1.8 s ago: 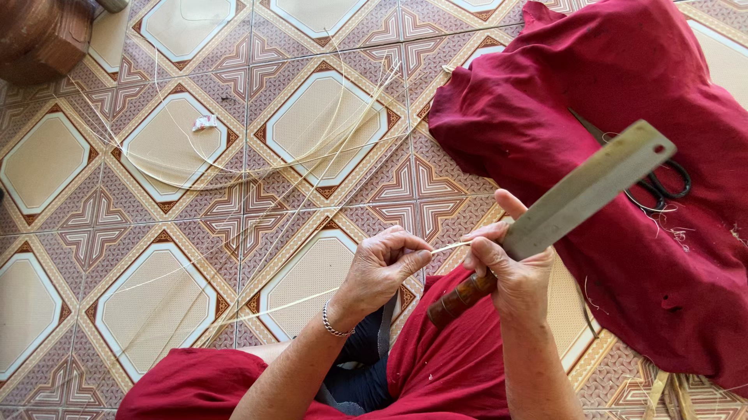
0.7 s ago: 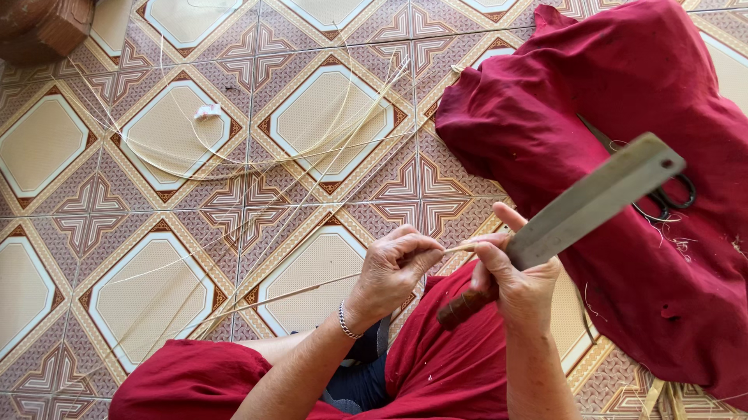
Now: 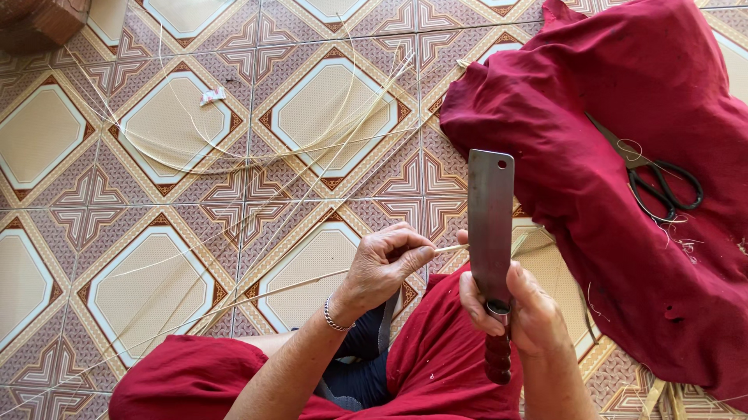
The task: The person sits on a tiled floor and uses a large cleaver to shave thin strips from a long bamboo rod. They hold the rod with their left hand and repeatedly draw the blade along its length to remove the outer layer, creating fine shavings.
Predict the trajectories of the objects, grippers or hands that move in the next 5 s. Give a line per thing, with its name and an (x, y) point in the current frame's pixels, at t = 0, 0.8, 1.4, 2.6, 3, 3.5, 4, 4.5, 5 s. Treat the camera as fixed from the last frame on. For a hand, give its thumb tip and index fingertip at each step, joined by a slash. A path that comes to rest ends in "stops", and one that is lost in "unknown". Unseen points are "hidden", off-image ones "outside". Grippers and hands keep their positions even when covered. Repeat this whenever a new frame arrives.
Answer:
cleaver with wooden handle: (491, 253) (482, 257) (482, 256) (479, 255) (468, 255) (482, 246) (441, 261) (470, 248) (489, 242)
long thin bamboo strip: (345, 272) (340, 268) (339, 268) (334, 268) (337, 272) (321, 283) (329, 276) (405, 263) (393, 263)
pale bamboo sliver: hidden hidden hidden hidden (491, 255) (518, 240) (515, 261) (547, 236) (601, 217)
left hand: (431, 253)/(434, 251) (430, 257)/(428, 255) (430, 260)/(427, 257) (422, 268)/(420, 267) (428, 268)/(427, 269) (414, 264)/(418, 259) (421, 272)/(421, 269) (405, 271)/(405, 268) (388, 273)/(386, 270)
right hand: (522, 259)/(462, 233) (511, 262)/(455, 240) (512, 262)/(452, 257) (504, 261)/(434, 259) (492, 264)/(434, 258) (511, 248)/(457, 267) (469, 266)/(419, 265) (496, 251)/(428, 248) (517, 244)/(459, 236)

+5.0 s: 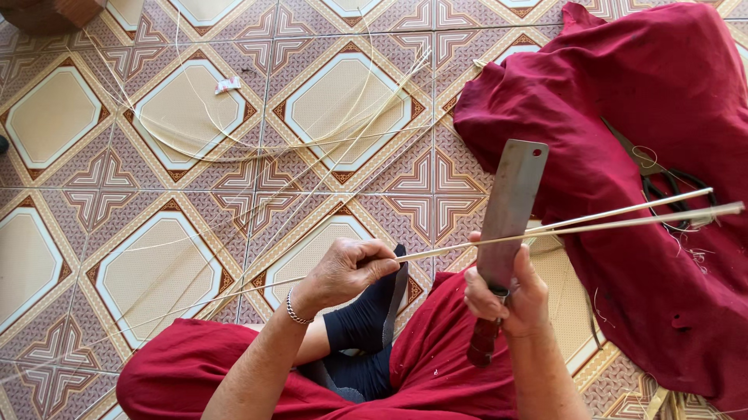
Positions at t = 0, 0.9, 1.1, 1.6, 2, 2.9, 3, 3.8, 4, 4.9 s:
cleaver with wooden handle: (501, 243) (463, 254) (474, 248) (450, 259) (439, 259) (425, 264) (429, 261) (445, 252) (432, 256) (420, 259)
long thin bamboo strip: (403, 258) (410, 260) (405, 255) (418, 263) (412, 264) (411, 265) (413, 258) (406, 255) (412, 255) (454, 227)
pale bamboo sliver: (619, 224) (611, 221) (611, 216) (604, 226) (603, 243) (597, 238) (595, 221) (592, 209) (593, 209) (580, 189)
left hand: (397, 268)/(395, 265) (397, 267)/(403, 265) (391, 263)/(391, 262) (406, 267)/(411, 266) (402, 270)/(402, 270) (404, 268)/(405, 267) (407, 263)/(408, 264) (391, 263)/(393, 267) (396, 264)/(400, 265) (391, 258)/(393, 258)
right hand: (530, 246)/(471, 235) (490, 252)/(434, 248) (502, 245)/(440, 234) (477, 256)/(425, 253) (464, 260)/(411, 255) (455, 258)/(404, 251) (452, 257)/(404, 251) (466, 248)/(412, 248) (453, 250)/(406, 252) (440, 250)/(392, 249)

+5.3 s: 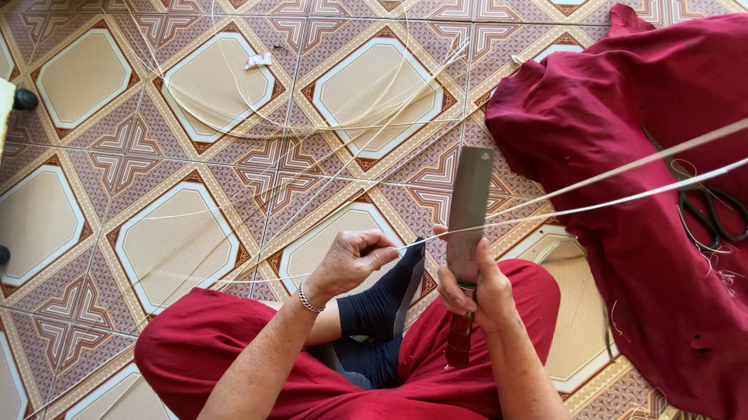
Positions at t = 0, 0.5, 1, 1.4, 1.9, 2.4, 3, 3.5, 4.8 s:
cleaver with wooden handle: (465, 247) (497, 243) (449, 226) (397, 211) (383, 213) (434, 189) (359, 209) (404, 188) (472, 179)
long thin bamboo strip: (514, 209) (504, 142) (525, 127) (506, 120) (484, 127) (479, 149) (388, 165) (358, 182) (321, 227)
pale bamboo sliver: (619, 198) (621, 219) (628, 228) (602, 219) (582, 214) (602, 234) (632, 281) stops
left hand: (396, 254)/(397, 254) (371, 234)/(377, 229) (350, 229)/(354, 229) (344, 222)/(345, 215) (353, 210)/(353, 207) (295, 220)/(293, 220) (323, 215)/(322, 211) (304, 226)/(305, 226) (315, 235)/(318, 234)
right hand: (490, 238)/(436, 230) (527, 240)/(471, 216) (453, 224)/(446, 203) (395, 206)/(394, 191) (383, 208)/(384, 195) (436, 179)/(438, 170) (360, 205)/(358, 193) (403, 181)/(404, 172) (475, 169)/(479, 160)

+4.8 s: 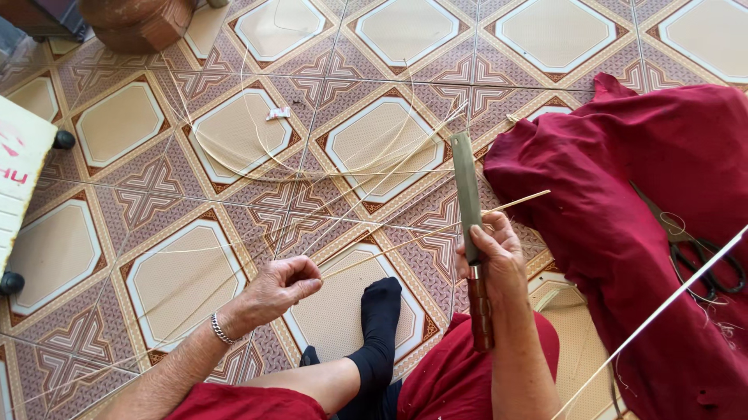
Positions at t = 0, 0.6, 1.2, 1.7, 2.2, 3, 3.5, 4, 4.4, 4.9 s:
cleaver with wooden handle: (472, 236) (462, 240) (389, 277) (390, 275) (404, 267) (470, 236) (390, 278) (543, 229) (390, 281) (383, 280)
long thin bamboo strip: (327, 276) (323, 266) (265, 290) (286, 311) (286, 310) (326, 288) (290, 303) (362, 275) stops
left hand: (320, 283)/(323, 283) (326, 283)/(325, 284) (349, 273)/(352, 275) (355, 283)/(356, 278) (351, 284)/(352, 281) (338, 288)/(340, 287) (353, 272)/(358, 266) (320, 290)/(324, 296) (344, 282)/(347, 283) (354, 283)/(360, 279)
right hand: (475, 227)/(479, 218) (466, 230)/(467, 223) (394, 271)/(387, 244) (396, 269)/(392, 259) (410, 257)/(407, 249) (479, 229)/(478, 223) (394, 270)/(383, 248) (551, 213)/(545, 193) (392, 270)/(383, 255) (387, 273)/(383, 263)

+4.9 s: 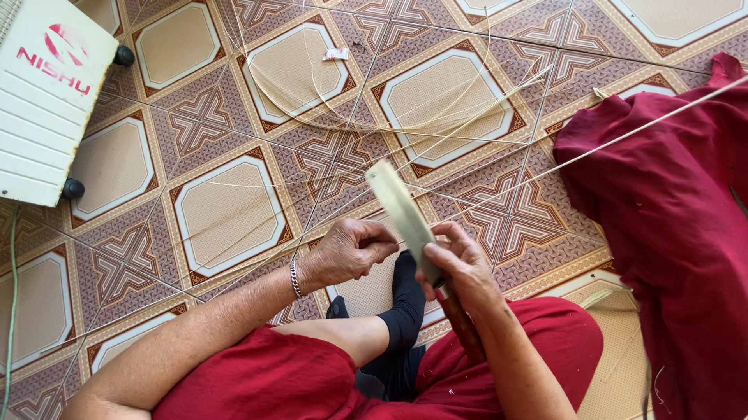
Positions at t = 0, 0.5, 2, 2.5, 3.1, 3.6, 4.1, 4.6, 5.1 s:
cleaver with wooden handle: (425, 253) (433, 250) (571, 223) (417, 260) (466, 238) (459, 240) (491, 233) (488, 235) (522, 226)
long thin bamboo strip: (403, 240) (406, 243) (422, 230) (428, 224) (412, 233) stops
left hand: (395, 250)/(400, 248) (394, 253)/(398, 253) (370, 246)/(371, 244) (392, 240)/(398, 233) (390, 245)/(389, 242) (390, 247)/(386, 246) (382, 244)/(380, 242) (382, 246)/(380, 245) (372, 246)/(372, 245)
right hand: (431, 246)/(428, 235) (439, 244)/(436, 236) (584, 209)/(580, 197) (423, 252)/(415, 233) (466, 228)/(463, 216) (464, 232)/(462, 224) (492, 223)/(489, 211) (492, 223)/(486, 207) (535, 217)/(530, 212)

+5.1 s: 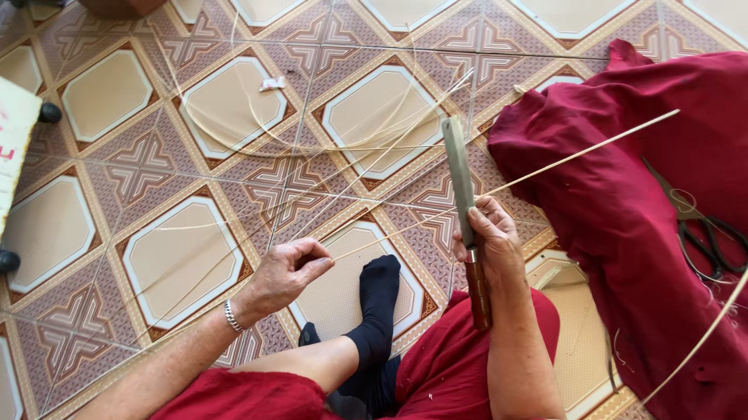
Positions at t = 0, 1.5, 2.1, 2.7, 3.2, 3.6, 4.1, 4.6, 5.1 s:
cleaver with wooden handle: (466, 219) (394, 256) (387, 260) (445, 230) (395, 258) (393, 257) (442, 231) (383, 261) (417, 238)
long thin bamboo strip: (368, 245) (369, 248) (366, 250) (385, 236) (370, 246) (366, 253) (367, 251) (358, 247) (364, 251)
left hand: (329, 264)/(330, 263) (352, 259)/(355, 259) (354, 262)/(358, 258) (344, 261)/(348, 260) (351, 263)/(357, 258) (353, 267)/(358, 262) (344, 269)/(350, 266) (347, 257)/(355, 259) (339, 272)/(341, 274)
right hand: (476, 209)/(471, 205) (399, 249)/(388, 232) (391, 252)/(385, 245) (451, 218)/(448, 208) (400, 249)/(395, 236) (397, 247)/(394, 241) (445, 215)/(441, 209) (388, 255)/(377, 232) (419, 228)/(410, 217)

